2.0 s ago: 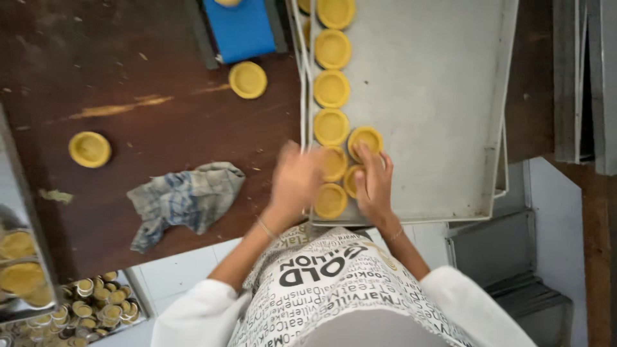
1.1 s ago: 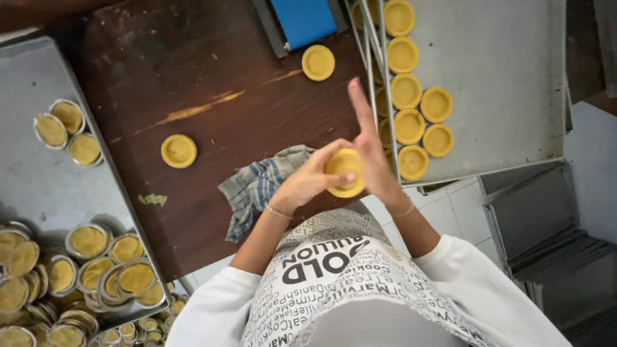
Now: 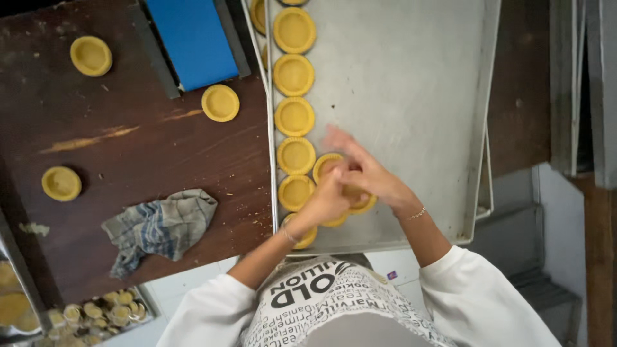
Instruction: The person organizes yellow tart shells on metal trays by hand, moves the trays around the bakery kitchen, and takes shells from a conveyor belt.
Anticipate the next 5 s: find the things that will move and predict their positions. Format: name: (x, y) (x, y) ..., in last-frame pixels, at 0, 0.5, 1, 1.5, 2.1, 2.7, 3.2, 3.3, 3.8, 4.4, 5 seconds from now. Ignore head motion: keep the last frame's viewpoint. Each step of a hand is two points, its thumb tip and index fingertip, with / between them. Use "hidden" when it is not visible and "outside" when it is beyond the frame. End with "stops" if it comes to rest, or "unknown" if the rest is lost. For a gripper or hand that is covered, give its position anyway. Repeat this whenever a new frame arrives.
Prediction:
yellow tart shell: (359, 196) (348, 117) (329, 137) stops
yellow tart shell: (221, 103) (222, 104) (229, 145) (200, 227) (312, 224) (335, 77) (330, 96) stops
yellow tart shell: hidden hidden (195, 99) (195, 99) (195, 99) (195, 99) (228, 163) (200, 208) (206, 280) (319, 224) (349, 47)
left hand: (366, 182)/(363, 161) (210, 111)/(194, 119) (219, 139)/(214, 135) (221, 234)/(215, 208) (319, 225)/(311, 193) (203, 132)/(198, 137) (235, 154)/(235, 146) (238, 175)/(244, 168) (249, 253)/(249, 224) (328, 215)/(326, 183) (214, 125)/(196, 127)
right hand: (332, 173)/(324, 134) (341, 119)/(352, 95) (240, 210)/(240, 193) (180, 235)/(198, 184) (300, 202)/(307, 170) (326, 97)/(329, 76) (210, 247)/(200, 231) (182, 251)/(172, 226) (250, 222)/(233, 178) (310, 178)/(292, 164) (350, 29)/(360, 14)

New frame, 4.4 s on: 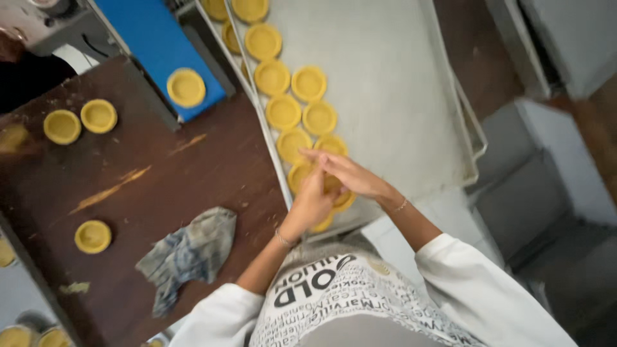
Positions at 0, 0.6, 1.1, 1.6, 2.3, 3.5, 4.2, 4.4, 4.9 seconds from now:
yellow tart shell: (337, 191) (316, 47) (300, 60) stops
yellow tart shell: (186, 88) (186, 88) (192, 202) outside (304, 123) (287, 25) stops
yellow tart shell: hidden hidden hidden hidden hidden (194, 90) (272, 284) (296, 233) (391, 199)
left hand: (343, 192)/(333, 163) (219, 153)/(204, 160) (236, 174)/(228, 164) (262, 247)/(254, 222) (246, 200)/(233, 189) (190, 87)/(210, 105) (304, 263)/(303, 233) (314, 226)/(311, 205) (391, 206)/(391, 194)
right hand: (317, 154)/(298, 153) (313, 33)/(317, 20) (254, 183)/(248, 159) (233, 228)/(228, 199) (299, 103)/(297, 112) (327, 211)/(332, 192) (277, 238)/(281, 183) (299, 225)/(296, 188) (396, 144)/(391, 126)

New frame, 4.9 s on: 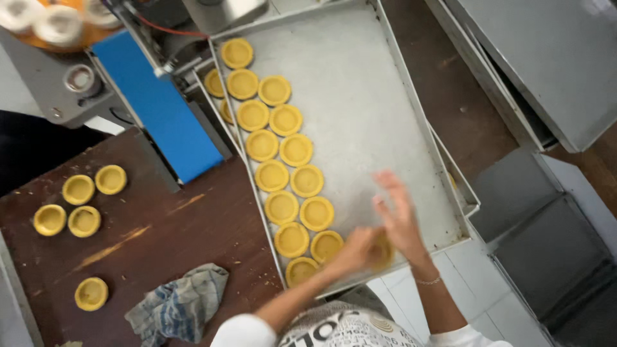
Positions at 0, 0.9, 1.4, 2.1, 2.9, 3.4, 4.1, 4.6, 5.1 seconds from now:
yellow tart shell: (378, 251) (349, 62) (264, 60) stops
yellow tart shell: (111, 179) (111, 179) (111, 179) (140, 240) (157, 270) (155, 273) (361, 192) (351, 216) (349, 219)
yellow tart shell: (78, 189) (78, 189) (78, 189) (78, 189) (207, 230) (229, 263) (372, 245) (362, 251) (362, 251)
left hand: (384, 256)/(383, 243) (219, 266)/(218, 257) (190, 289)/(185, 281) (178, 253)/(158, 236) (158, 275)/(143, 276) (152, 274)/(138, 268) (360, 189)/(366, 175) (351, 233)/(358, 229) (171, 301)/(169, 282)
right hand: (375, 198)/(373, 178) (323, 92)/(332, 63) (243, 111)/(245, 78) (143, 268)/(140, 250) (206, 241)/(204, 226) (236, 263)/(242, 249) (360, 266)/(367, 248) (346, 281)/(350, 259) (158, 304)/(148, 294)

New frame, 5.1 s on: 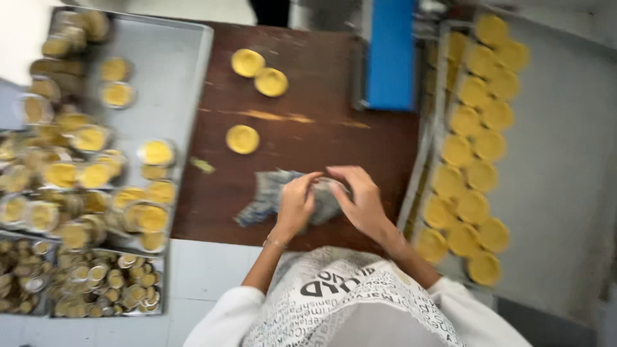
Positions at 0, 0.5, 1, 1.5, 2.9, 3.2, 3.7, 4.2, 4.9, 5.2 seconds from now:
yellow tart shell: (248, 63) (248, 63) (267, 87) (348, 137) (524, 171) (518, 172) stops
yellow tart shell with dark spot: (271, 82) (291, 105) (330, 166) (461, 185) hidden (510, 204) stops
yellow tart shell: hidden hidden hidden hidden hidden hidden (392, 45) (393, 91) (331, 181) (374, 247)
left hand: (313, 190)/(325, 174) (250, 105)/(253, 91) (267, 89)/(252, 85) (349, 132)/(348, 125) (339, 192)/(336, 177) (308, 206)/(317, 195) (313, 197)/(315, 194) (321, 200)/(324, 186) (331, 181)/(331, 172) (373, 245)/(380, 226)
right hand: (334, 183)/(331, 171) (279, 132)/(284, 114) (325, 168)/(334, 146) (468, 185)/(484, 197) (489, 188)/(511, 172) (403, 195)/(414, 177) (374, 151)/(364, 146) (397, 98)/(396, 109) (333, 184)/(342, 171) (364, 208)/(388, 182)

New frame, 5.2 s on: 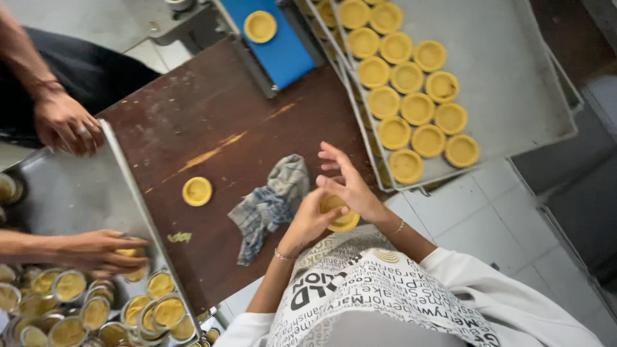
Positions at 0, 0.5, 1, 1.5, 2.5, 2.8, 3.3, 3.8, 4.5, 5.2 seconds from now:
yellow tart shell: (339, 212) (449, 163) (498, 124) (491, 120) (477, 124) stops
yellow tart shell: (260, 27) (260, 27) (260, 27) (260, 27) (304, 136) (351, 173) (460, 153) (507, 142) (480, 84) (468, 91)
yellow tart shell: hidden hidden hidden hidden (302, 113) (302, 113) (302, 113) (302, 113) (302, 113) (331, 158)
left hand: (350, 206)/(344, 186) (433, 170)/(423, 148) (427, 138)/(415, 126) (382, 166)/(372, 157) (302, 135)/(292, 133) (354, 174)/(349, 162) (438, 148)/(428, 135) (483, 139)/(468, 120) (297, 148)/(290, 143) (343, 167)/(335, 145)
right hand: (316, 183)/(323, 146) (414, 178)/(404, 137) (495, 110)/(491, 101) (465, 160)/(470, 132) (415, 178)/(417, 166) (351, 189)/(355, 152) (417, 160)/(412, 116) (477, 123)/(456, 122) (446, 121)/(461, 89) (316, 167)/(327, 135)

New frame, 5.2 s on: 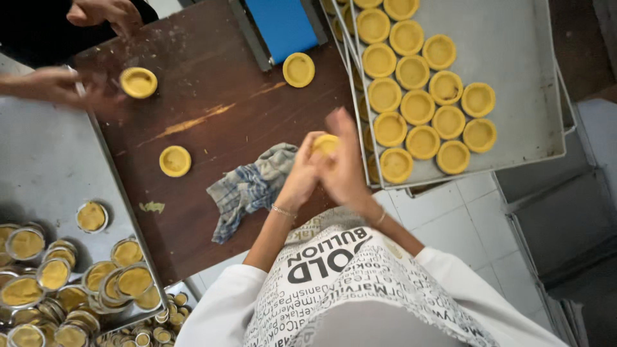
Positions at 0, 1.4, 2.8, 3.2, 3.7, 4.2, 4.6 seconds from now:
yellow tart shell: (326, 147) (480, 53) (468, 61) stops
yellow tart shell: (299, 69) (299, 69) (363, 155) (453, 152) outside (433, 12) (433, 12)
yellow tart shell: hidden (301, 72) (301, 72) (301, 72) (301, 72) (290, 88) (341, 145)
left hand: (337, 158)/(331, 133) (385, 132)/(376, 120) (372, 154)/(363, 131) (448, 156)/(445, 125) (320, 124)/(304, 120) (291, 93)/(274, 98) (344, 151)/(344, 134)
right hand: (310, 156)/(325, 123) (475, 53)/(484, 35) (408, 117)/(351, 93) (438, 117)/(415, 107) outside (418, 63)/(416, 32) (329, 166)/(331, 130)

